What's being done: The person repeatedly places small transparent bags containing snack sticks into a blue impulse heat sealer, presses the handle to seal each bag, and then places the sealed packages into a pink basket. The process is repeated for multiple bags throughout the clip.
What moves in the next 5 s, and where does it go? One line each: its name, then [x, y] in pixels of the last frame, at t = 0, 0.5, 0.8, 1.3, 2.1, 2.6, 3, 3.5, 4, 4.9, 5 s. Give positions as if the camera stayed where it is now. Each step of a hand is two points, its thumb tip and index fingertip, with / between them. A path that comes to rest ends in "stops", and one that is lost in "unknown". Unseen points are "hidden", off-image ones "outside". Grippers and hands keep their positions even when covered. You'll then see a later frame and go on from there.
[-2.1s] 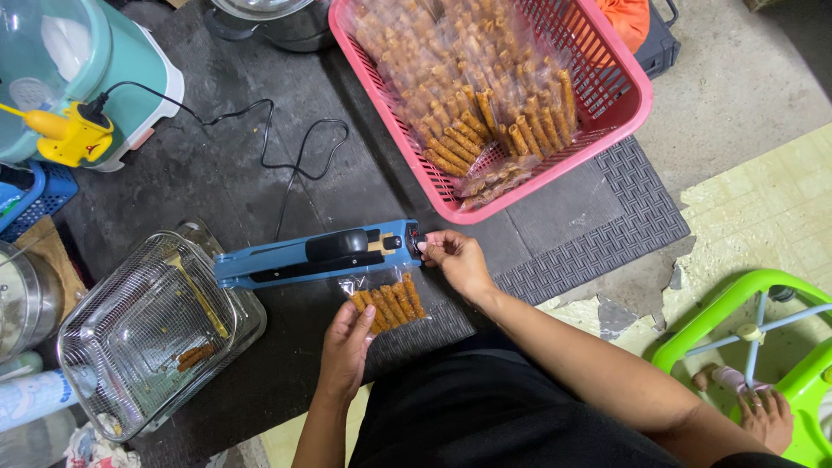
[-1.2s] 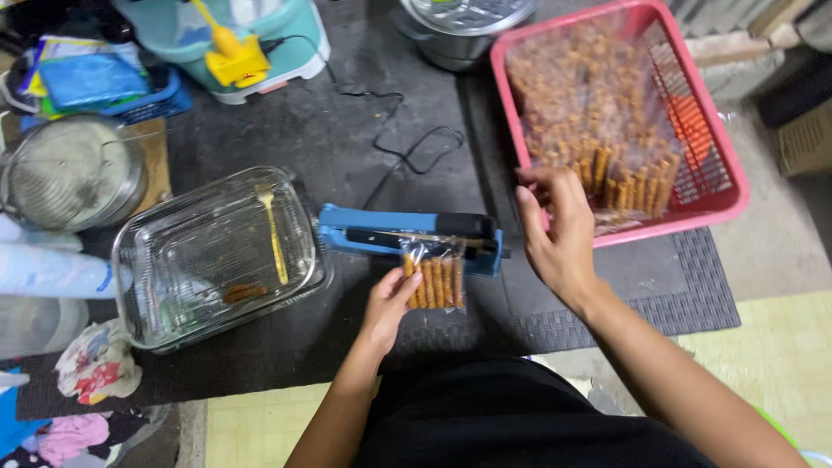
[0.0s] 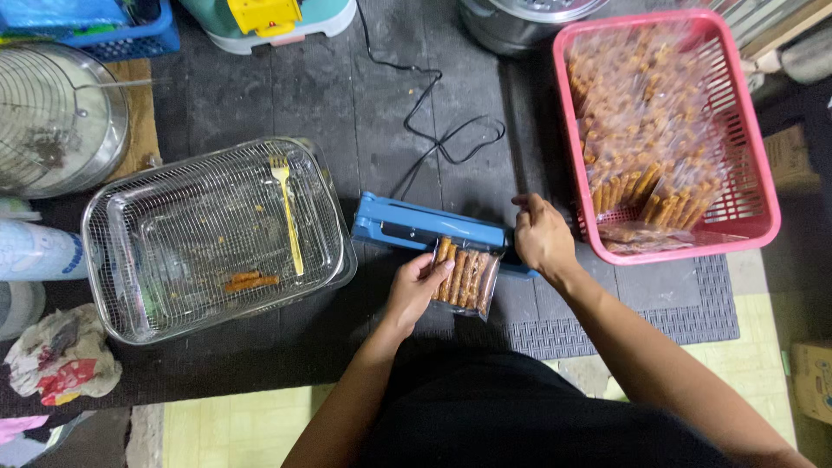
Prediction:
clear bag of snack sticks: [465, 277] [465, 277] [464, 277] [466, 277] [465, 274] [480, 300] [511, 299] [515, 295] [520, 302] [619, 254] [661, 237]
left hand: [449, 263]/[455, 263] [449, 265]/[455, 265] [449, 264]/[455, 264] [451, 264]/[456, 264] [450, 264]/[454, 261] [463, 298]/[469, 289] [493, 308]/[500, 292] [497, 309]/[500, 289] [513, 318]/[518, 290] [636, 260]/[637, 240] [680, 239]/[686, 220]
right hand: [525, 209]/[519, 201] [522, 212]/[511, 207] [522, 212]/[511, 208] [525, 212]/[513, 207] [524, 197]/[531, 198] [578, 283]/[582, 261] [568, 306]/[562, 298] [578, 322]/[578, 303] [574, 330]/[572, 312] [663, 274]/[660, 260] [709, 247]/[709, 231]

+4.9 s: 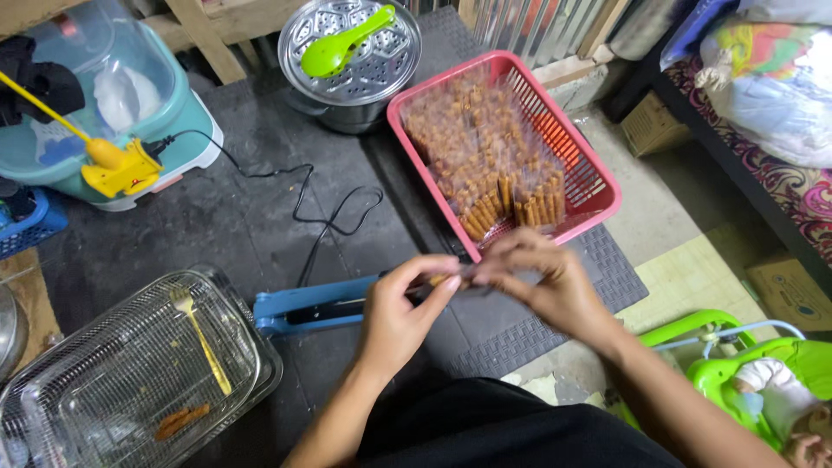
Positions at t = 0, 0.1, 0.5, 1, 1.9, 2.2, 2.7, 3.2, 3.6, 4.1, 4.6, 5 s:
blue impulse heat sealer: [341, 302] [341, 302] [341, 302] [341, 302] [341, 302] [341, 302] [341, 302] [341, 302] [341, 302] [328, 322] [336, 313] [342, 307]
clear bag of snack sticks: [462, 277] [490, 250] [525, 220] [518, 227] [511, 230] stops
clear bag of snack sticks: hidden hidden hidden [501, 193] [496, 184] [475, 231] [420, 353] [391, 343] [387, 335] stops
left hand: [455, 282]/[452, 265] [484, 253]/[480, 237] [509, 216]/[505, 213] [492, 241]/[495, 241] [479, 208]/[435, 157] [469, 248]/[457, 219] [408, 363]/[405, 339] [377, 346]/[381, 336] [372, 332]/[379, 327] stops
right hand: [486, 285]/[477, 275] [515, 249]/[507, 237] [537, 213]/[531, 205] [528, 181]/[517, 170] [528, 166]/[526, 157] [516, 204]/[522, 183] [439, 345]/[433, 338] [410, 328]/[408, 330] [409, 319]/[412, 326] [371, 245]/[372, 231] [398, 250]/[387, 238] [405, 258]/[398, 248]

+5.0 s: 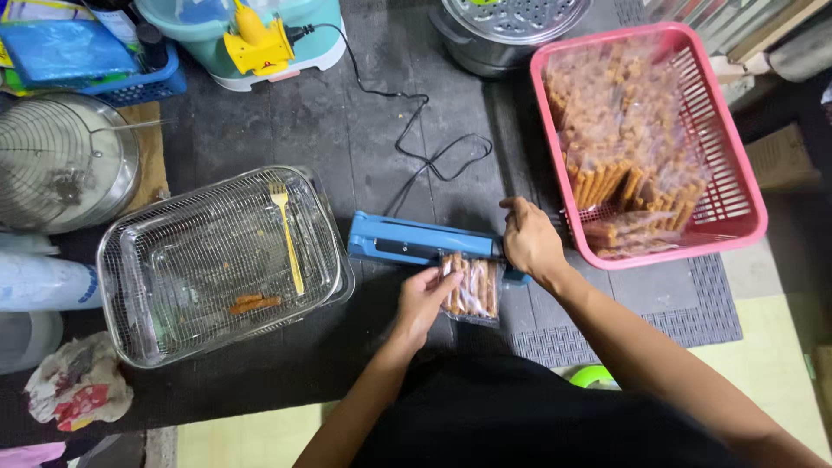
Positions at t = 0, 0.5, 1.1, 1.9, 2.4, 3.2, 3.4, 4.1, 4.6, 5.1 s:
clear bag of snack sticks: [469, 286] [467, 285] [466, 284] [466, 284] [469, 286] [503, 318] [518, 316] [547, 319] [580, 313] [686, 189]
left hand: [457, 276]/[461, 272] [456, 275]/[460, 271] [455, 274]/[459, 271] [455, 273]/[459, 272] [456, 276]/[459, 274] [485, 320]/[489, 304] [502, 323]/[506, 297] [527, 330]/[531, 304] [563, 306]/[567, 280] [625, 180]/[630, 162]
right hand: [513, 215]/[506, 204] [513, 218]/[502, 208] [514, 218]/[502, 208] [512, 217]/[501, 209] [502, 202]/[505, 198] [547, 313]/[540, 296] [566, 314]/[561, 306] [604, 342]/[606, 313] [627, 313]/[624, 295] [719, 181]/[713, 169]

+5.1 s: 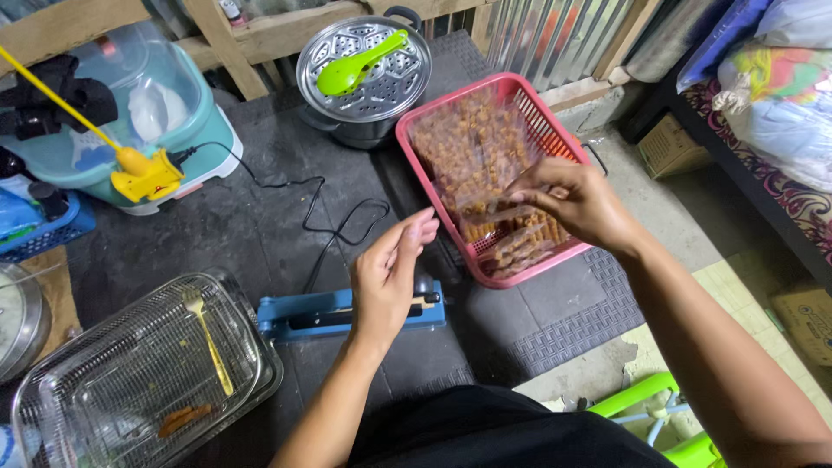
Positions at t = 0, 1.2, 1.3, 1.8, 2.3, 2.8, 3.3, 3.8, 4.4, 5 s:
clear bag of snack sticks: [501, 214] [496, 238] stops
clear bag of snack sticks: hidden [473, 200] [465, 201] [443, 331] [423, 364] [417, 368] [393, 380] [374, 379] [379, 374] [383, 371]
left hand: [416, 228]/[428, 210] [389, 249]/[403, 239] [402, 252]/[403, 237] [432, 327]/[437, 306] [381, 362]/[376, 333] [269, 313]/[292, 318] [346, 390]/[339, 352] [371, 378]/[376, 360] [372, 378]/[374, 358] [376, 375]/[379, 353]
right hand: [520, 203]/[514, 193] [486, 191]/[483, 177] [488, 194]/[485, 176] [462, 318]/[454, 288] [444, 355]/[442, 342] [433, 364]/[429, 354] [407, 365]/[404, 357] [399, 364]/[395, 316] [418, 327]/[421, 320] [421, 337]/[415, 303]

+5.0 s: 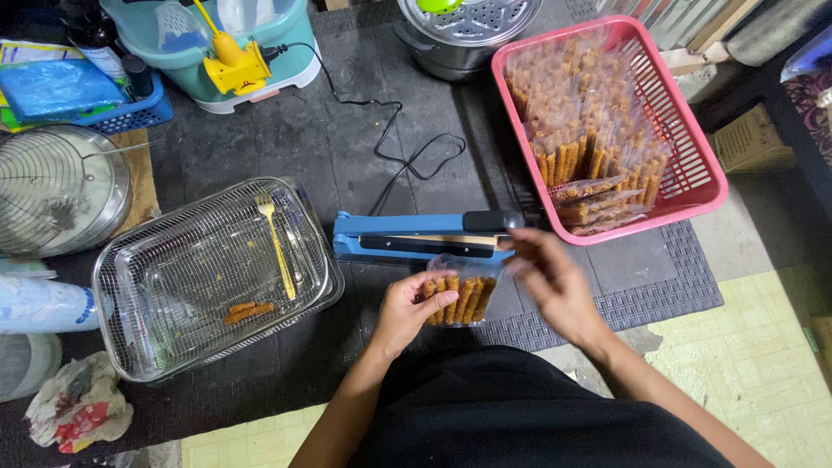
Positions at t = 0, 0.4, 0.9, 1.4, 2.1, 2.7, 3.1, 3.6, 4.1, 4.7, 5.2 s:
clear bag of snack sticks: [459, 294] [467, 291] [460, 290] [457, 283] [454, 271] [453, 270] [452, 272] stops
left hand: [453, 296]/[455, 277] [402, 266]/[407, 266] [403, 284]/[406, 277] [445, 278]/[448, 273] [445, 267]/[447, 263] [444, 264]/[446, 259] [443, 265]/[445, 262] stops
right hand: [513, 264]/[510, 231] [486, 302]/[483, 265] [478, 298]/[472, 273] [473, 274]/[469, 273] [484, 256]/[480, 267] [479, 172]/[472, 155] [491, 187]/[476, 171] [493, 204]/[472, 188] [492, 206]/[471, 192] stops

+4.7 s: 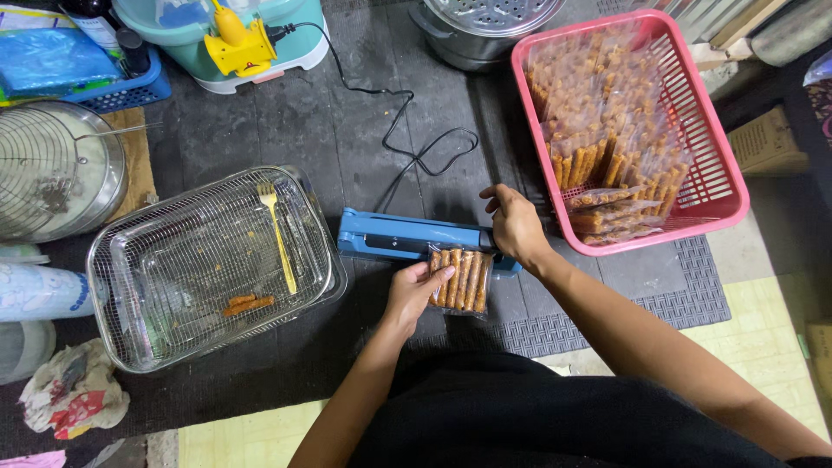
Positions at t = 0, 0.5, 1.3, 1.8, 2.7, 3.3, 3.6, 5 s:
blue impulse heat sealer: [429, 239] [429, 242] [446, 241] stops
clear bag of snack sticks: [459, 279] [458, 280] [494, 307] [529, 308] [526, 300] [526, 308] [517, 305] [512, 291]
left hand: [450, 269]/[452, 265] [449, 270]/[450, 266] [479, 304]/[484, 290] [507, 309]/[510, 290] [504, 316]/[504, 288] [509, 323]/[507, 299] [505, 322]/[504, 294] [482, 270]/[485, 266]
right hand: [505, 211]/[486, 195] [506, 212]/[486, 197] [582, 274]/[580, 251] [597, 291]/[591, 282] [597, 304]/[592, 298] [587, 306]/[579, 298] [577, 310]/[576, 300] [547, 293]/[536, 264]

